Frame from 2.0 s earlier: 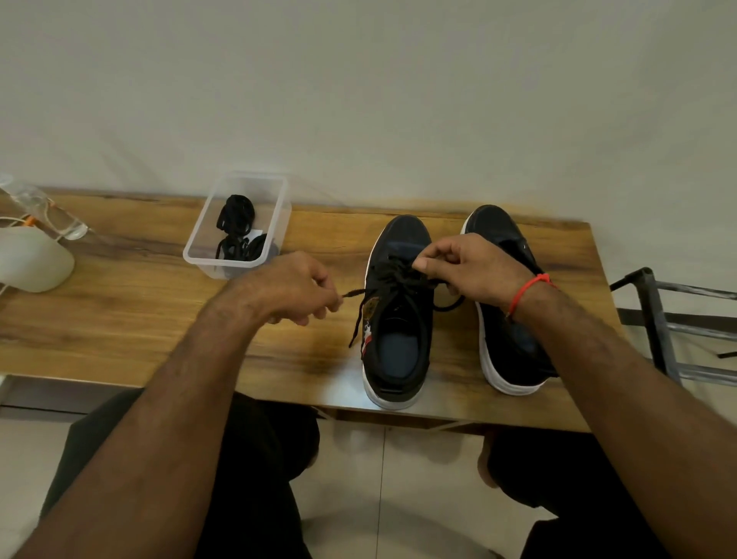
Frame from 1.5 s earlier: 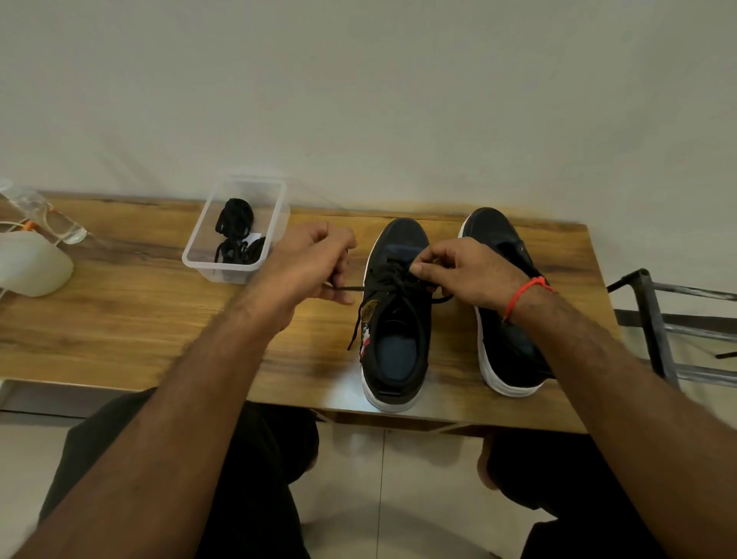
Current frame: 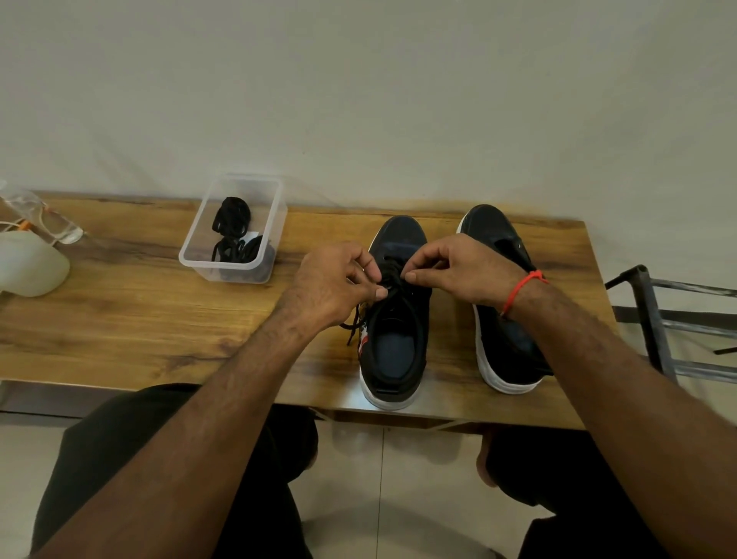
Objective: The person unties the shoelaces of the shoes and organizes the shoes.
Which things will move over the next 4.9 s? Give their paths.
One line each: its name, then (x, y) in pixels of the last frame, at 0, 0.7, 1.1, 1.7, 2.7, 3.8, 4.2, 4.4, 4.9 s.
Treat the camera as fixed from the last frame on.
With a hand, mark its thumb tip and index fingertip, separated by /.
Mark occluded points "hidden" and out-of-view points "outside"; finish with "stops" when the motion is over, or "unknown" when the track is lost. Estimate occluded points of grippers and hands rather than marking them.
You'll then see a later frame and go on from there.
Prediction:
black shoelace with bow: (390, 288) (392, 285) (399, 280) (392, 284) (381, 277) (393, 285) (395, 284) stops
left hand: (386, 293)/(378, 280) (382, 294)/(374, 278) (372, 299)/(372, 287) (371, 257)/(370, 301) (314, 233)/(316, 223) (382, 290)/(379, 269) (392, 289)/(385, 271) (396, 285)/(387, 270) (380, 291)/(379, 269)
right hand: (406, 275)/(400, 274) (409, 271)/(406, 273) (451, 252)/(450, 252) (411, 263)/(405, 261) (405, 270)/(397, 272) (403, 270)/(400, 270) (402, 278)/(396, 273) (403, 279)/(396, 274) (422, 258)/(419, 261)

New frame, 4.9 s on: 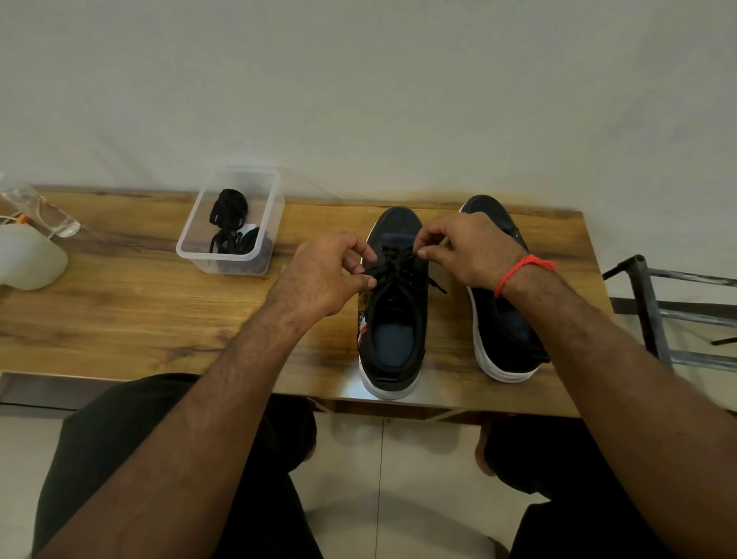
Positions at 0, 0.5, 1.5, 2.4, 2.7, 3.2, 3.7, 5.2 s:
black sneaker with white sole: (394, 304) (394, 304) (394, 304) (393, 305) (396, 305) (396, 306) (399, 308) (354, 318)
black shoelace with bow: (395, 272) (396, 268) (389, 277) (394, 278) (396, 276) (396, 278) (394, 279) (349, 278)
left hand: (376, 281)/(376, 259) (369, 249)/(382, 251) (379, 264)/(383, 257) (372, 259)/(371, 262) (377, 267)/(384, 258) (389, 269)/(389, 259) (383, 259)/(378, 255) (292, 218)/(291, 222)
right hand: (419, 248)/(415, 250) (437, 248)/(433, 250) (397, 280)/(407, 279) (424, 292)/(441, 296) (420, 279)/(434, 283) (404, 279)/(417, 282) (409, 290)/(421, 293) (366, 286)/(364, 254)

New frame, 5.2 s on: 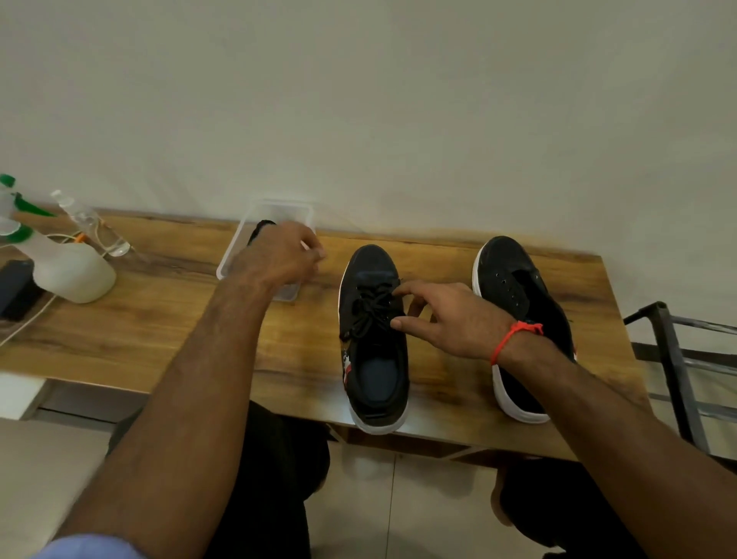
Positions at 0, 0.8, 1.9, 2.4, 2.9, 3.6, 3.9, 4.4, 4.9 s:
long black shoelace: hidden (286, 255) (473, 222) (450, 248) (482, 354) (452, 277) (420, 229) (437, 280) (463, 280)
left hand: (326, 251)/(324, 254) (285, 266)/(273, 268) (421, 216)/(437, 224) (374, 185)/(389, 173) (431, 228)/(436, 217) (420, 199)/(434, 189) (313, 184)/(318, 176) (444, 214)/(459, 205) (464, 234)/(481, 214)
right hand: (392, 318)/(391, 288) (417, 304)/(413, 297) (567, 189)/(545, 191) (544, 199)/(537, 236) (611, 179)/(595, 183) (451, 297)/(437, 281) (516, 228)/(511, 239) (464, 263)/(471, 225) (448, 261)/(445, 258)

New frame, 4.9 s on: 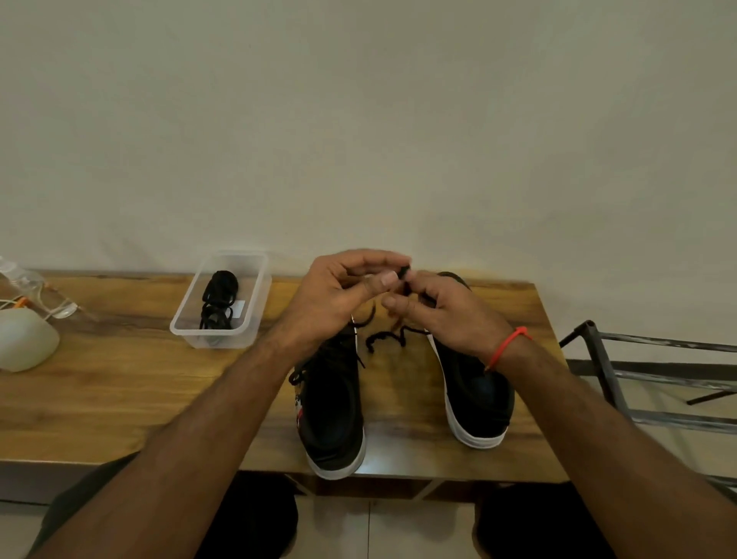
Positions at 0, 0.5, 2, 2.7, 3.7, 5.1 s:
black sneaker with white sole: (471, 371) (471, 371) (471, 371) (471, 371) (432, 396) (393, 399)
long black shoelace: (391, 317) (388, 279) (444, 313) (374, 244) (369, 315) (355, 442)
left hand: (391, 275)/(404, 257) (289, 243)/(294, 218) (460, 346)/(461, 336) (333, 232)/(341, 236) (425, 390)/(404, 346) (383, 308)/(382, 310)
right hand: (381, 300)/(380, 297) (471, 233)/(457, 250) (452, 242)/(428, 237) (458, 261)/(450, 273) (409, 336)/(412, 358) (386, 346)/(409, 329)

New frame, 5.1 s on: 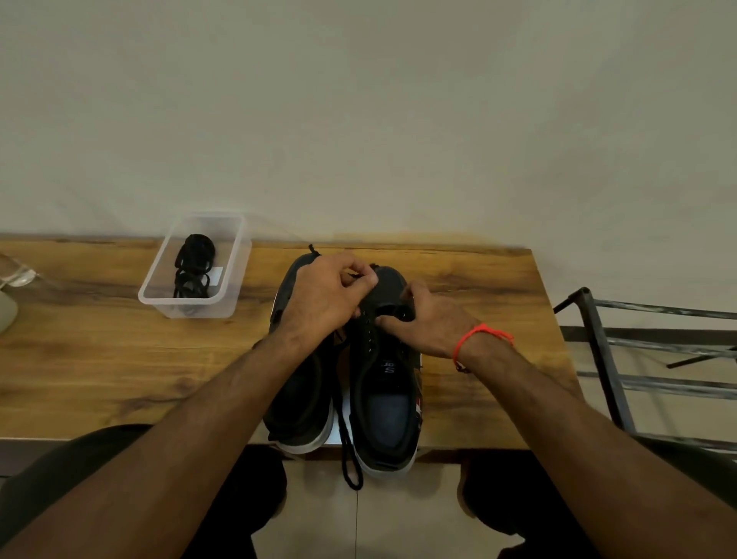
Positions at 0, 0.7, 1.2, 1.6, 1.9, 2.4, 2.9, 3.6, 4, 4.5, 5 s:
long black shoelace: (343, 415) (347, 423) (347, 426) (347, 424) (347, 425) (410, 297) (424, 307) (441, 288) (368, 300) (372, 296) (376, 283)
left hand: (373, 275)/(372, 277) (399, 300)/(406, 289) (395, 301)/(395, 302) (393, 296)/(392, 295) (399, 299)/(396, 298) (396, 307)/(398, 297) (380, 309)/(381, 265) (372, 307)/(356, 289) (359, 299)/(367, 278) (376, 298)/(373, 267) (382, 271)/(390, 277)
right hand: (376, 315)/(400, 297) (416, 312)/(402, 315) (424, 318)/(408, 315) (421, 320)/(406, 312) (418, 313)/(405, 310) (425, 281)/(424, 290) (422, 285)/(415, 275) (475, 266)/(477, 273) (372, 310)/(364, 283) (394, 300)/(391, 290) (401, 289)/(393, 278)

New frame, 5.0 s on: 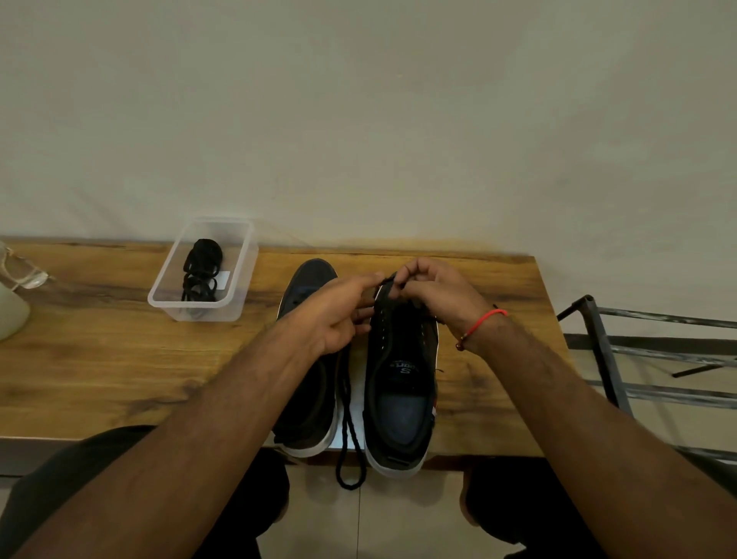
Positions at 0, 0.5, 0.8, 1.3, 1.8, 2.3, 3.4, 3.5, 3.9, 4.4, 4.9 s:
long black shoelace: (380, 288) (387, 298) (403, 251) (396, 280) (380, 288) (441, 278) (383, 293) stops
left hand: (386, 276)/(394, 283) (393, 260)/(391, 241) (399, 272)/(411, 278) (403, 263)/(415, 283) (382, 240)/(397, 249) (401, 313)/(400, 318) (395, 319)/(383, 325) (375, 314)/(377, 318) (364, 322)/(378, 317) (362, 321)/(378, 297) (361, 313)/(376, 316)
right hand: (405, 294)/(397, 284) (396, 263)/(382, 287) (415, 247)/(402, 247) (397, 239)/(383, 285) (379, 292)/(381, 320) (467, 222)/(455, 221) (395, 293)/(385, 298) (398, 297)/(389, 301) (391, 305)/(379, 300) (385, 306)/(383, 307) (379, 308)/(381, 312)

